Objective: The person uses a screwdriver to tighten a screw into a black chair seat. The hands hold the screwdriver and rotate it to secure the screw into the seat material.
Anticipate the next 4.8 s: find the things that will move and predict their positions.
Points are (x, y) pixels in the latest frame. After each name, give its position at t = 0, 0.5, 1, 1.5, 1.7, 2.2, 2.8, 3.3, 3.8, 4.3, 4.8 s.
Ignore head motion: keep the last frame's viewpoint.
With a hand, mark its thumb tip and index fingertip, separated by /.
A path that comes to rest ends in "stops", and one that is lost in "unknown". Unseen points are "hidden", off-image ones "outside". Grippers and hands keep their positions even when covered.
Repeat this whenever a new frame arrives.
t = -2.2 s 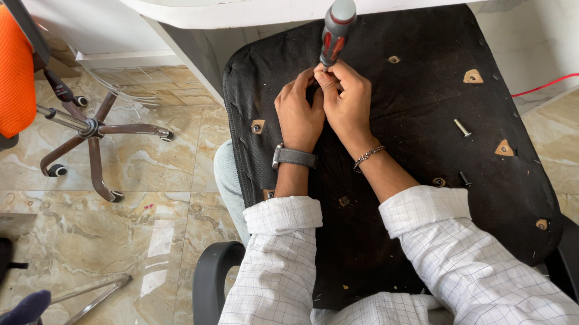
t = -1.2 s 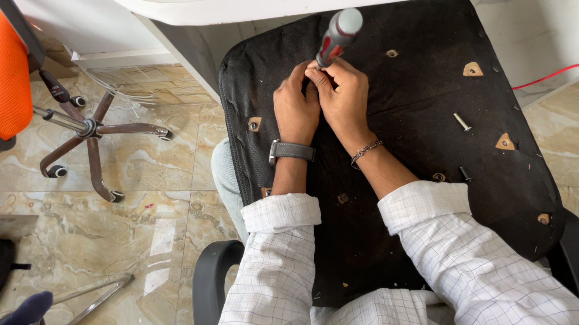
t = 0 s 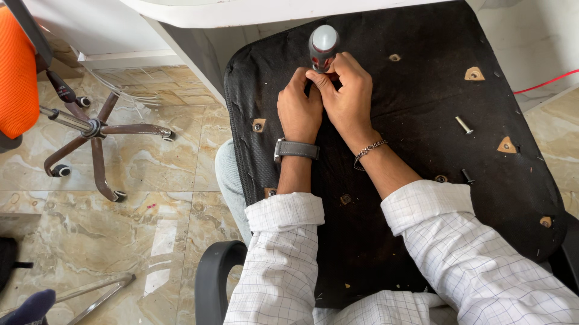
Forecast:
red and grey screwdriver: (321, 56) (331, 52) (334, 56) (342, 54) (332, 57) (340, 44) (342, 29) (336, 41) (340, 48) (347, 45) (332, 40)
right hand: (306, 70)/(326, 78) (314, 67)/(319, 70) (316, 70)/(313, 64) (318, 70)/(321, 67) (318, 72)/(314, 70) (316, 68)/(322, 67) (319, 62)/(315, 57) (313, 68)/(320, 64) (314, 68)/(319, 69) (312, 70)/(316, 67) (312, 66)/(320, 68)

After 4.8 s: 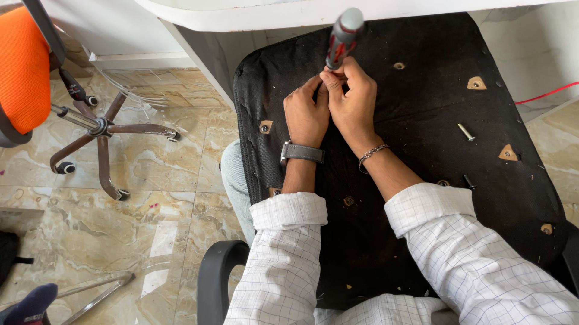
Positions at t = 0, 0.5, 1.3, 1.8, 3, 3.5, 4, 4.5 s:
red and grey screwdriver: (340, 46) (353, 37) (323, 67) (349, 60) (343, 59) (353, 56) (351, 53) (356, 54)

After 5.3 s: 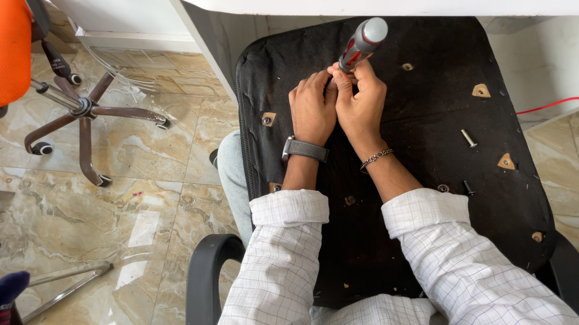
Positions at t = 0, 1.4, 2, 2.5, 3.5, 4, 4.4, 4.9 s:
red and grey screwdriver: (356, 51) (356, 57) (369, 61) (367, 59) (375, 49) (373, 58) (376, 32) (376, 37)
right hand: (334, 68)/(335, 65) (338, 71)/(334, 70) (337, 70)/(341, 70) (340, 71)/(332, 67) (340, 70)/(340, 68) (343, 69)/(337, 65) (343, 60)/(340, 56) (340, 66)/(342, 67)

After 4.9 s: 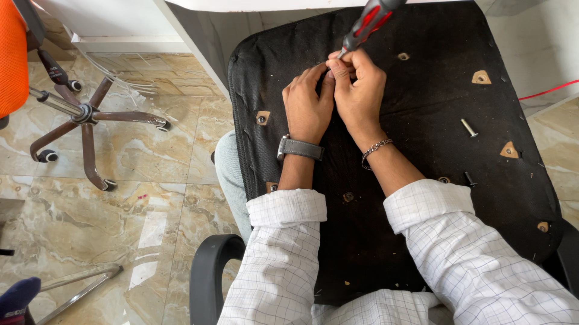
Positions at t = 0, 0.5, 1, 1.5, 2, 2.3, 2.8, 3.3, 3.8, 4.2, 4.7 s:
red and grey screwdriver: (364, 28) (360, 32) (353, 33) (350, 43) (357, 38) (352, 52) (363, 47) (349, 57) (358, 50) (371, 26) (362, 34)

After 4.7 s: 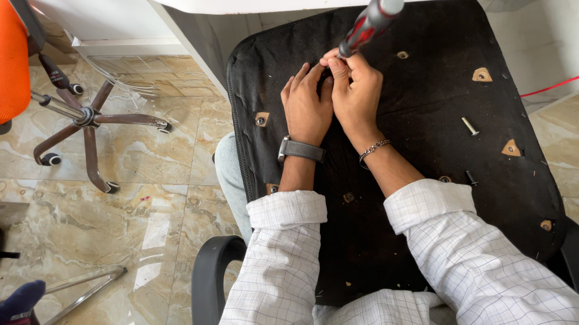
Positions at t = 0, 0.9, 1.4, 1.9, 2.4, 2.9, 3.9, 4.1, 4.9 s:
red and grey screwdriver: (359, 34) (349, 40) (350, 46) (344, 56) (336, 61) (355, 45) (339, 21) (342, 21) (333, 35)
right hand: (328, 55)/(325, 58) (325, 61)/(328, 61) (326, 62)/(329, 63) (321, 66)/(322, 62) (321, 70)/(318, 64) (324, 62)/(328, 60) stops

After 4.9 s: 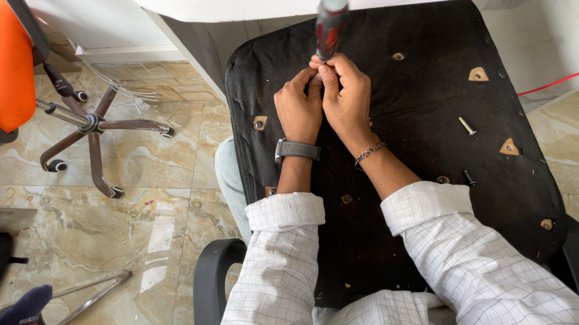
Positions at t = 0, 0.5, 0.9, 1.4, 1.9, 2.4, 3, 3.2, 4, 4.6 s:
red and grey screwdriver: (327, 38) (356, 42) (346, 47) (340, 53) (316, 53) (328, 54) (347, 54) (355, 57) (355, 50) (353, 55)
left hand: (321, 71)/(318, 70) (326, 74)/(320, 71) (323, 75)/(319, 70) (324, 76)/(320, 71) (321, 73)/(319, 70) (323, 75)/(320, 82) (323, 75)/(322, 66) (324, 76)/(321, 66) (324, 75)/(322, 74) (324, 75)/(320, 72)
right hand: (319, 63)/(316, 61) (320, 63)/(324, 62) (327, 69)/(324, 44) (317, 67)/(322, 68) (321, 66)/(320, 65) (321, 66)/(317, 70) (318, 66)/(325, 67) stops

